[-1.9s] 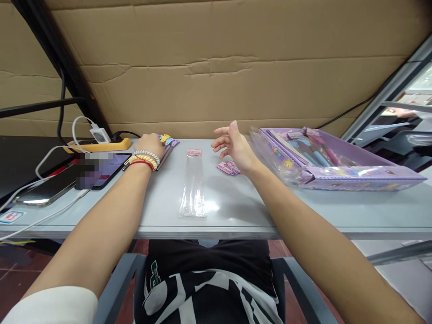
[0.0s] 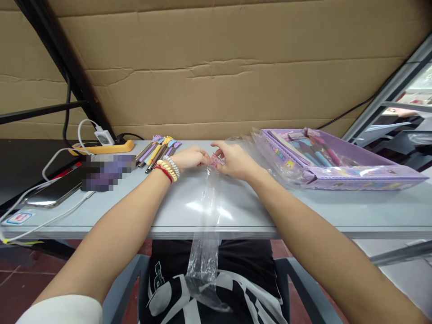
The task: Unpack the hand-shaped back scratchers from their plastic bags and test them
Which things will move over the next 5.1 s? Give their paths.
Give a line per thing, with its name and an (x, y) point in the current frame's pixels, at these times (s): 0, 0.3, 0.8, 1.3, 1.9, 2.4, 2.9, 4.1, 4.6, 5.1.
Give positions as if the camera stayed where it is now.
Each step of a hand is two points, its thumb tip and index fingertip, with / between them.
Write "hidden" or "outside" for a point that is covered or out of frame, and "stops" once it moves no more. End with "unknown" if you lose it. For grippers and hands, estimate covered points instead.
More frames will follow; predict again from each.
clear plastic bag: (205, 236) (187, 237) (192, 228) (188, 229) (185, 228) (179, 222) (185, 213) (240, 115) (269, 149) (265, 144)
pink paper label: (215, 161) (218, 165) (214, 162) (215, 164) (215, 162) (226, 163) (237, 163) stops
left hand: (212, 164)/(206, 166) (213, 166)/(207, 168) (208, 165)/(206, 165) (210, 165)/(205, 164) (210, 163)/(204, 166) (210, 167)/(204, 169) (205, 158)/(200, 161) (190, 115)/(190, 126) (204, 133)/(199, 137) (209, 140)/(203, 142)
right hand: (216, 163)/(210, 146) (223, 159)/(215, 147) (214, 164)/(217, 155) (227, 158)/(217, 153) (221, 157)/(218, 160) unknown

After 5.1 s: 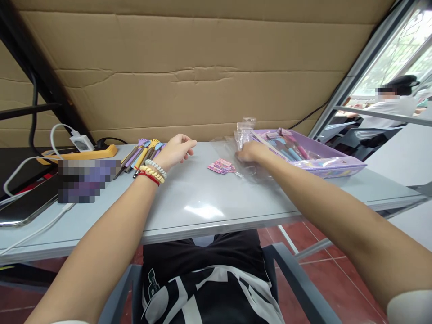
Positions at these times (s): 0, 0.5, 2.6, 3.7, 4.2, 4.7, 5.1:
clear plastic bag: (247, 144) (254, 155) hidden hidden hidden hidden hidden
clear plastic bag: (293, 143) hidden (284, 122) (162, 130) (161, 130) (174, 138) (178, 142)
pink paper label: hidden hidden (266, 102) (124, 105) (122, 109) (138, 129) (138, 137)
pink hand-shaped telescopic back scratcher: (292, 141) hidden (285, 123) (166, 129) (165, 132) (175, 138) (176, 139)
pink handle grip: hidden hidden (299, 136) (190, 145) (190, 143) (197, 142) (196, 142)
left hand: (197, 143)/(192, 145) (199, 156)/(195, 153) (200, 170)/(194, 168) (184, 131)/(178, 139) (180, 128)/(173, 136) (185, 125)/(179, 138) (158, 121)/(163, 134)
right hand: (236, 155)/(242, 152) (252, 143)/(253, 138) (289, 131)/(292, 132) (204, 161)/(204, 164) (204, 156)/(203, 157) (200, 148)/(200, 150) (205, 149)/(206, 153)

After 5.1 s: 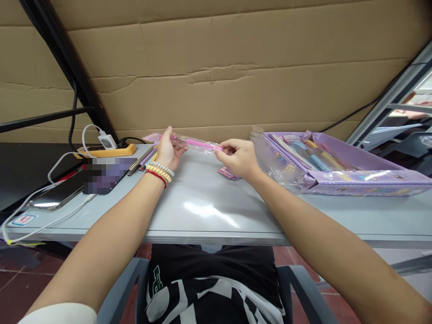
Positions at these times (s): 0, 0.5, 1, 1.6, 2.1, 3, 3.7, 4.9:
clear plastic bag: (188, 143) (182, 142) (183, 129) (194, 185) (198, 204) stops
pink paper label: (151, 138) (141, 131) (141, 136) (193, 145) (205, 163) stops
pink hand-shaped telescopic back scratcher: (185, 140) (187, 143) (218, 123) (241, 83) (191, 124) (229, 146) (228, 143) (241, 131)
pink handle grip: (204, 145) (207, 149) (243, 122) (251, 109) (205, 140) (209, 152) stops
left hand: (171, 122)/(176, 135) (153, 118)/(167, 129) (143, 133)/(152, 132) (194, 143)/(192, 148) (212, 130)/(212, 145) (218, 153)/(217, 159) (220, 150)/(209, 161) (219, 148)/(206, 160)
right hand: (216, 152)/(217, 156) (214, 155)/(215, 158) (261, 113)/(261, 118) (253, 118)/(254, 121) (211, 155)/(220, 151) (214, 147)/(219, 151) (215, 148)/(221, 148) (221, 134)/(226, 138)

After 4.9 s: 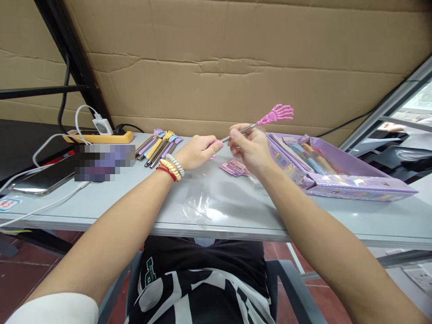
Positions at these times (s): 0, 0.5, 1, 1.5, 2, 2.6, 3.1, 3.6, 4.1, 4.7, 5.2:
pink hand-shaped telescopic back scratcher: (250, 127) (270, 115) (285, 125) (279, 102) (284, 117) (289, 114) (294, 112) (296, 114) (304, 116) (292, 101) (311, 109)
pink handle grip: (215, 145) (213, 142) (222, 152) (225, 146) (224, 151) (225, 153) (231, 155) (226, 156) (230, 153) (228, 150) (230, 154)
left hand: (225, 143)/(210, 154) (222, 140)/(205, 150) (229, 152)/(219, 161) (233, 144)/(220, 154) (231, 150)/(221, 158) (235, 152)/(222, 159) (241, 166)/(228, 160) (237, 165)/(226, 160) (242, 163)/(225, 157) (240, 166)/(229, 154) (246, 162)/(224, 163)
right hand: (231, 127)/(233, 133) (270, 96)/(260, 118) (249, 114)/(237, 146) (240, 101)/(229, 132) (232, 116)/(235, 139) (233, 122)/(248, 141) (243, 115)/(255, 137) (229, 129)/(254, 139) (236, 124)/(259, 139) (235, 127)/(251, 137) (240, 126)/(263, 141)

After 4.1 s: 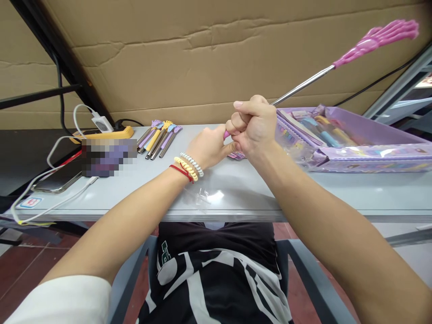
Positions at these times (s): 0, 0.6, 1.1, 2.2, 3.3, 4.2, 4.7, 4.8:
pink hand-shaped telescopic back scratcher: (312, 79) (293, 60) (317, 66) (358, 33) outside outside (263, 53) (262, 49)
pink handle grip: (225, 135) (221, 131) (224, 136) (225, 134) (166, 124) (153, 132) (146, 137) (146, 137)
left hand: (243, 145)/(225, 141) (240, 148)/(228, 137) (246, 143)/(223, 147) (247, 133)/(216, 145) (170, 119)/(168, 128) (156, 129)/(151, 133) (219, 122)/(211, 141) (225, 125)/(215, 143)
right hand: (230, 101)/(258, 115) (228, 104)/(248, 114) (232, 101)/(263, 116) (260, 79)/(277, 109) (270, 71)/(276, 97) (249, 77)/(255, 104) (227, 93)/(215, 115) (224, 95)/(212, 117)

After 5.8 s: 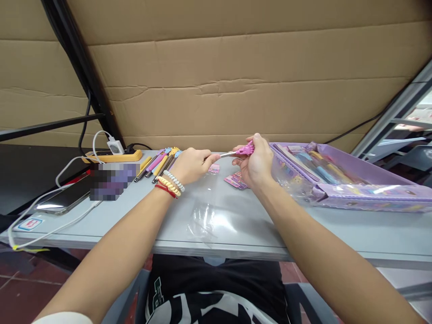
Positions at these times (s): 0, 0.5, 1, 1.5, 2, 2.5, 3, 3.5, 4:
clear plastic bag: (205, 207) (205, 207) (205, 207) (205, 204) (205, 204) (201, 226) (195, 233) (201, 239) (191, 233)
pink paper label: (213, 168) (213, 168) (213, 168) (209, 169) (209, 168) (215, 175) (216, 179) (217, 178) (218, 176)
pink hand-shaped telescopic back scratcher: (228, 154) (191, 136) (157, 155) (157, 155) (154, 159) stops
left hand: (218, 154)/(205, 168) (183, 144)/(182, 148) (154, 159)/(148, 159) (156, 159)/(146, 159) (190, 157)/(188, 155) (217, 186)/(216, 165) (215, 193)/(220, 176) (219, 191)/(225, 169) (217, 173)/(217, 152)
right hand: (254, 129)/(249, 139) (226, 143)/(229, 146) (206, 169)/(207, 167) (206, 172)/(210, 179) (217, 176)/(216, 180) (220, 179)/(217, 171) (222, 182)/(214, 174) (225, 176)/(217, 171) (227, 170)/(222, 164)

